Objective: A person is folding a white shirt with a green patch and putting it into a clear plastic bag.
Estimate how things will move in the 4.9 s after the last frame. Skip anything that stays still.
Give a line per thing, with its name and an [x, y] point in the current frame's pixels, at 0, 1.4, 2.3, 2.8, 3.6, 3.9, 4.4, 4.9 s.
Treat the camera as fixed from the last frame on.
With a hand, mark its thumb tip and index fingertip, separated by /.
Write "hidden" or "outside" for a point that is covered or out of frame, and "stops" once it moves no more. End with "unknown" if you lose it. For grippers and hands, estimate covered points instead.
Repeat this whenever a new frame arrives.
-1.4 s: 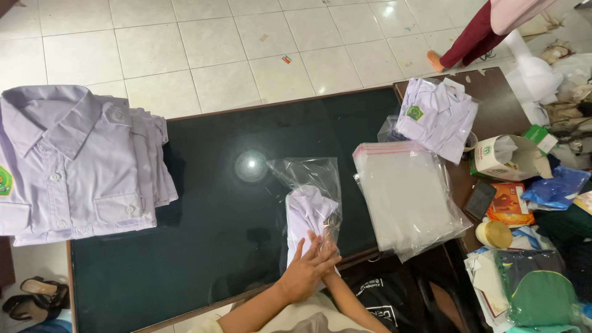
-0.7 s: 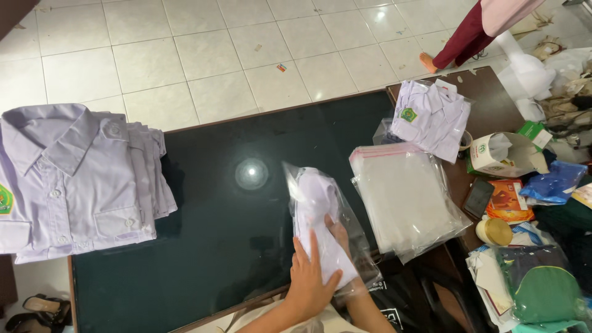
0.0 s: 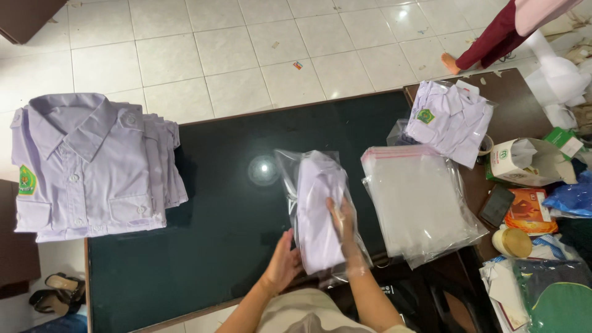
white shirt with green patch: [321, 211] [292, 215] [300, 221] [298, 215] [294, 206] [287, 205] [282, 206] [281, 206]
clear plastic bag: [319, 213] [285, 214] [300, 221] [298, 215] [294, 208] [287, 208] [281, 207] [280, 206]
left hand: [285, 239]/[293, 234] [288, 243]/[275, 245] [277, 270]/[272, 243] [291, 261]/[284, 253] [293, 260]/[291, 258] [298, 259]/[291, 252] [292, 263]/[276, 245] [295, 263]/[276, 237]
right hand: [328, 204]/[330, 200] [264, 235]/[248, 213] [278, 228]/[285, 204] [287, 222]/[297, 209] [315, 252]/[295, 230] [309, 258]/[291, 222] [259, 241]/[251, 227] [258, 240]/[253, 224]

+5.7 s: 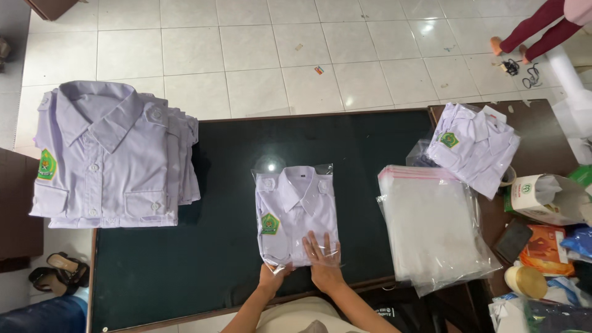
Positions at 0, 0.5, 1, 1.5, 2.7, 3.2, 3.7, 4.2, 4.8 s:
white shirt with green patch: [296, 216] [297, 190] [292, 214] [291, 201] [285, 184] [285, 185] [283, 192] stops
clear plastic bag: [296, 217] [300, 195] [293, 214] [292, 201] [285, 186] [285, 187] [283, 195] [285, 196] [281, 198]
left hand: [295, 268]/[288, 259] [298, 241]/[293, 252] [305, 274]/[308, 248] [296, 258]/[310, 234] [272, 241]/[292, 230] [266, 241]/[290, 231] [264, 249]/[288, 239] [251, 262]/[251, 256] [249, 258]/[247, 260]
right hand: [320, 268]/[305, 243] [290, 261]/[294, 238] [298, 273]/[298, 271] [297, 275]/[295, 260] [300, 249]/[297, 246] [294, 243]/[295, 244] outside outside [320, 252]/[315, 249]

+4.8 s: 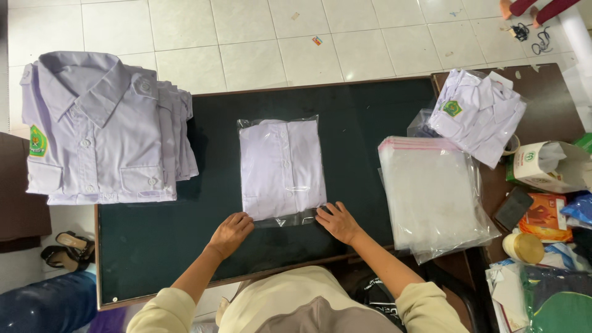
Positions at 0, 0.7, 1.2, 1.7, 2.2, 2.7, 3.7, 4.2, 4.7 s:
white shirt with green patch: [282, 169] [281, 167] [281, 167] [284, 172] [284, 171] [287, 169] [503, 96] [484, 109] [484, 109]
clear plastic bag: [282, 172] [281, 171] [281, 170] [284, 171] [284, 170] [287, 168] [504, 94] [484, 108] [484, 108]
white shirt with green patch: [94, 125] [94, 125] [94, 125] [94, 125] [94, 125] [94, 125] [94, 125] [94, 125] [101, 138]
left hand: [253, 231]/[250, 233] [259, 241]/[257, 229] [258, 236]/[254, 229] [256, 225]/[253, 227] [258, 223]/[241, 217] [268, 216]/[248, 219] unknown
right hand: [323, 224]/[318, 222] [319, 230]/[318, 222] [323, 223]/[325, 223] [324, 210]/[327, 211] [326, 211]/[333, 211] [290, 226]/[295, 196] [529, 132]/[528, 121] unknown

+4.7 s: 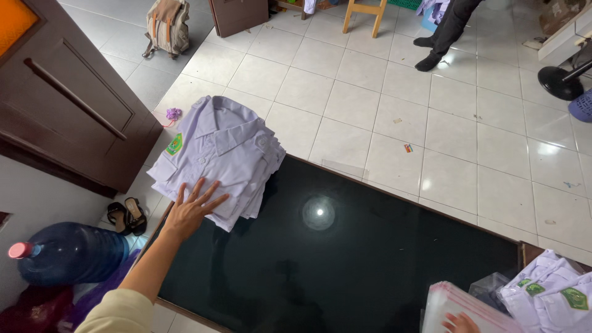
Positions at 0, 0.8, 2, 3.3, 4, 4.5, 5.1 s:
white shirt with green patch: [209, 159] [220, 168] [314, 310] [313, 307] [306, 312] [316, 311] [346, 282]
left hand: [201, 215]/[227, 199] [222, 225]/[244, 205] [302, 277]/[290, 272] [278, 281]/[279, 286] [270, 328]/outside outside/[309, 324] [322, 330]/[337, 287]
right hand: [461, 318]/[458, 312] [312, 273]/[294, 272] [315, 291]/[316, 270] [349, 282]/[348, 282] [351, 332]/outside [305, 327]/[328, 306] outside

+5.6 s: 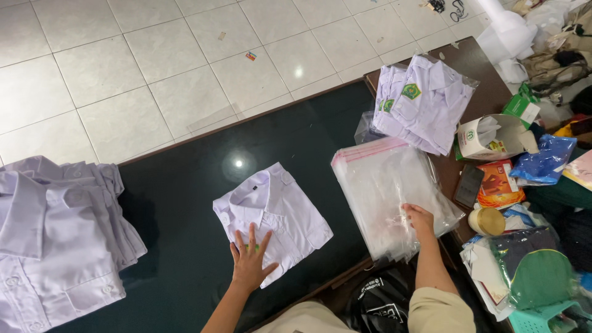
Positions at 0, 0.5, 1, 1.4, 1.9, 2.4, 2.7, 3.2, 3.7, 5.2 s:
white shirt with green patch: [272, 222] [272, 222] [272, 222] [274, 219] [310, 232] [320, 232] stops
clear plastic bag: [390, 197] [391, 201] [306, 274] [181, 283] [196, 282] [207, 275] [205, 277] [207, 277] [209, 275] [152, 316]
left hand: [279, 268]/[271, 236] [253, 279]/[256, 269] [269, 249]/[276, 238] [184, 315]/[190, 299] outside [251, 307]/[246, 284] [252, 303]/[248, 282] [251, 304]/[246, 283] [251, 305]/[248, 283] [180, 331]/[207, 317]
right hand: [405, 210]/[405, 210] [404, 187]/[404, 191] [274, 259]/[278, 261] [306, 244]/[334, 231] [345, 249]/[356, 242] [267, 285]/[273, 282] [271, 278]/[273, 269] [273, 272]/[280, 273] [276, 277]/[280, 276] [244, 330]/[243, 327]

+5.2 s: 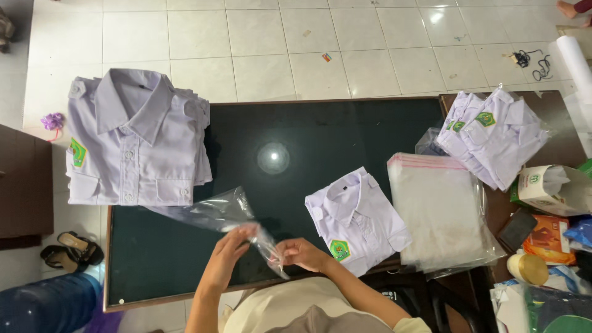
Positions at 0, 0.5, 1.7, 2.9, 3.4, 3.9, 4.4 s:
clear plastic bag: [220, 220] [277, 204] [266, 212] [267, 212] [267, 212] [264, 213] [263, 203]
left hand: [241, 238]/[260, 239] [299, 239]/[306, 221] [288, 243]/[294, 224] [286, 244]/[292, 227] [285, 244]/[292, 226] [285, 244]/[291, 226] [285, 233]/[289, 215]
right hand: [284, 265]/[283, 263] [309, 256]/[316, 255] [323, 245]/[320, 247] [333, 222]/[329, 225] [334, 223]/[334, 228] [333, 226]/[332, 225] [311, 258]/[307, 250]

